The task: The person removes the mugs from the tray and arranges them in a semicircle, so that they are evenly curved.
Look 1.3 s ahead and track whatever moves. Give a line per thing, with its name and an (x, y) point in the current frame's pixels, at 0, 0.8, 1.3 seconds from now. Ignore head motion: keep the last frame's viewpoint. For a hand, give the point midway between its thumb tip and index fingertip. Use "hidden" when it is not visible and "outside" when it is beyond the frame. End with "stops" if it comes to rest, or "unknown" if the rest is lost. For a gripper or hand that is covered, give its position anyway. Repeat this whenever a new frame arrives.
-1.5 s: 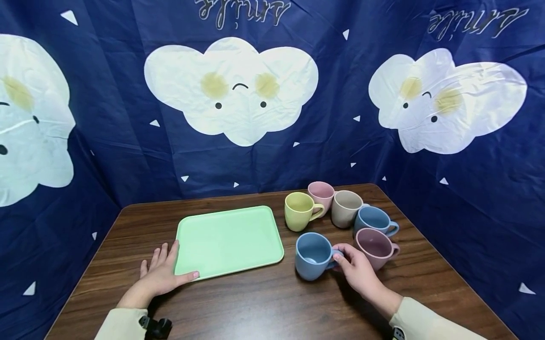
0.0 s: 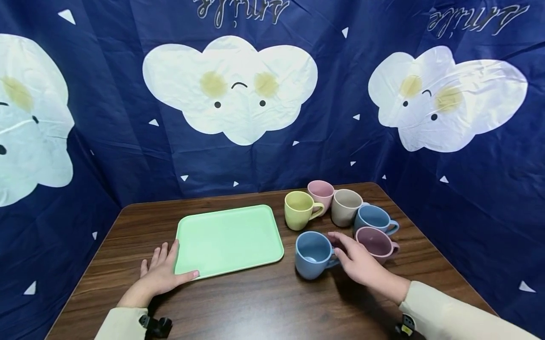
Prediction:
right hand: (324, 243) (326, 259) (335, 259)

